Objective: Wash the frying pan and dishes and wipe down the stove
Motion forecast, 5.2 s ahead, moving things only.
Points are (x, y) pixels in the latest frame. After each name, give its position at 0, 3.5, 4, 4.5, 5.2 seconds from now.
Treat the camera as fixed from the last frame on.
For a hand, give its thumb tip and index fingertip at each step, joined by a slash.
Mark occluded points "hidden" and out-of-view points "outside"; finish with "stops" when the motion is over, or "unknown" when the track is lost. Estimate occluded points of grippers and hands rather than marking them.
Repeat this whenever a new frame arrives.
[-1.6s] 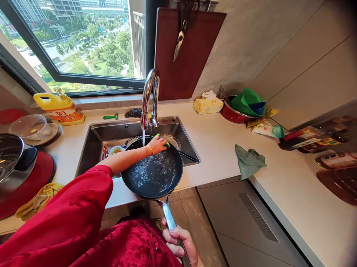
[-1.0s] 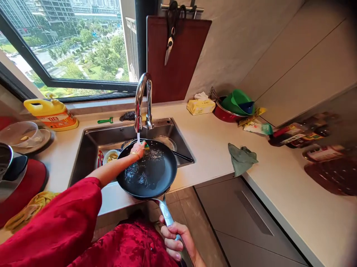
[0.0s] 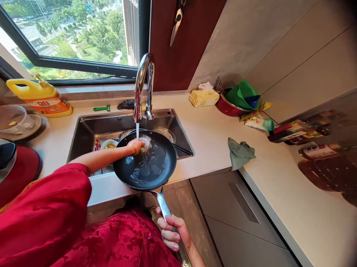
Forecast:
black frying pan: (145, 161) (157, 144) (152, 143) (155, 147) (151, 140)
yellow and green sponge: (144, 147) (142, 110) (145, 137) (139, 135) (137, 129)
left hand: (147, 148)/(149, 146) (143, 111)/(146, 109) (148, 144)/(154, 140) (138, 136)/(142, 131) (137, 131)/(140, 126)
right hand: (167, 218)/(160, 213) (173, 183)/(171, 175) (171, 175)/(168, 170) (175, 183)/(172, 178) (164, 171)/(165, 165)

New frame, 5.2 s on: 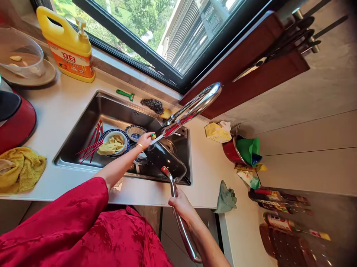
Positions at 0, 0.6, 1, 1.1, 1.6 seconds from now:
black frying pan: (166, 160) (165, 169) (160, 168) (158, 167) (153, 167)
yellow and green sponge: (153, 136) (157, 150) (144, 141) (149, 138) (173, 171)
left hand: (152, 138)/(156, 135) (153, 151)/(158, 147) (145, 143)/(147, 144) (149, 141)/(150, 141) (172, 173)/(176, 174)
right hand: (170, 202)/(172, 194) (167, 221)/(165, 210) (167, 228)/(164, 215) (167, 227)/(164, 215) (166, 222)/(162, 206)

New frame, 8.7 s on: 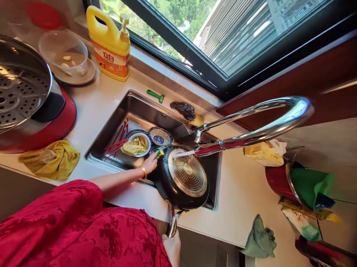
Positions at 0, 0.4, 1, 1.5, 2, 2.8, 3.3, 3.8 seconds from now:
black frying pan: (182, 178) (184, 181) (185, 181) (186, 183) (183, 182) (178, 173) (174, 174) (174, 179)
yellow and green sponge: (160, 154) (169, 147) (192, 202) (168, 159) (192, 202) (173, 187) (206, 186) (191, 168)
left hand: (157, 161)/(160, 152) (165, 152)/(170, 145) (181, 200)/(193, 202) (163, 164)/(169, 161) (184, 208)/(193, 214) (166, 189)/(173, 191) (204, 192)/(202, 191) (191, 171)/(189, 167)
right hand: (166, 234)/(165, 228) (167, 235)/(165, 228) (167, 232)/(168, 223) (167, 234)/(169, 226) (167, 234)/(169, 226) (159, 229)/(162, 215) (158, 233)/(160, 220) (159, 236)/(159, 223)

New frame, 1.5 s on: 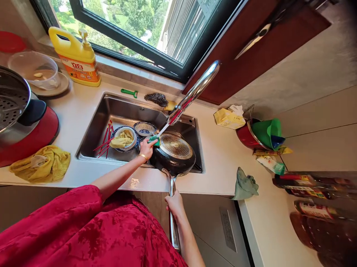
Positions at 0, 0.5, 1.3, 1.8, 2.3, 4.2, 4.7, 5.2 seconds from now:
black frying pan: (173, 154) (171, 154) (166, 150) (163, 151) (163, 154) (165, 161) (168, 162) (168, 163)
yellow and green sponge: (155, 140) (181, 166) (163, 158) (190, 152) (175, 141) (161, 143) (181, 172) (171, 151)
left hand: (151, 146)/(156, 142) (176, 172)/(184, 174) (157, 162)/(163, 162) (190, 157)/(189, 158) (175, 143)/(173, 142) (161, 142)/(161, 142) (181, 171)/(183, 167) (169, 154)/(172, 151)
right hand: (168, 198)/(168, 192) (168, 198)/(169, 192) (161, 197)/(161, 187) (161, 201)/(161, 191) (162, 203)/(161, 194) (178, 224)/(173, 219) (176, 226)/(170, 221) (175, 225)/(169, 219)

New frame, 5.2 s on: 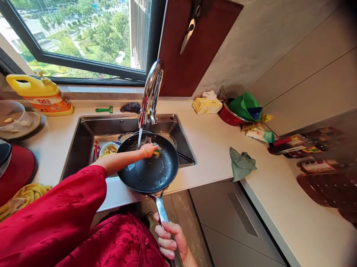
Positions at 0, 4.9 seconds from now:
black frying pan: (148, 163) (237, 166)
yellow and green sponge: (156, 151) (167, 144)
left hand: (154, 155)/(158, 151) (178, 142)/(177, 143)
right hand: (164, 224)/(159, 220) (257, 221)/(243, 213)

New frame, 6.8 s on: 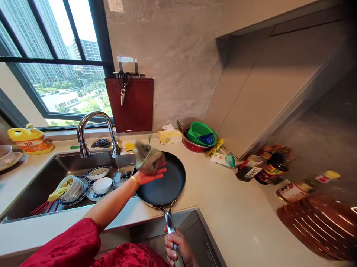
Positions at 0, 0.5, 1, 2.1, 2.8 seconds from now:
black frying pan: (160, 179) (159, 181) (159, 180) (150, 169) (150, 173)
grey-green cloth: (148, 159) (152, 163) (155, 166) (159, 193) (137, 193)
right hand: (167, 236)/(165, 230) (166, 237)/(163, 231) (165, 238)/(162, 233) (154, 234)/(155, 228) (158, 238)/(158, 230)

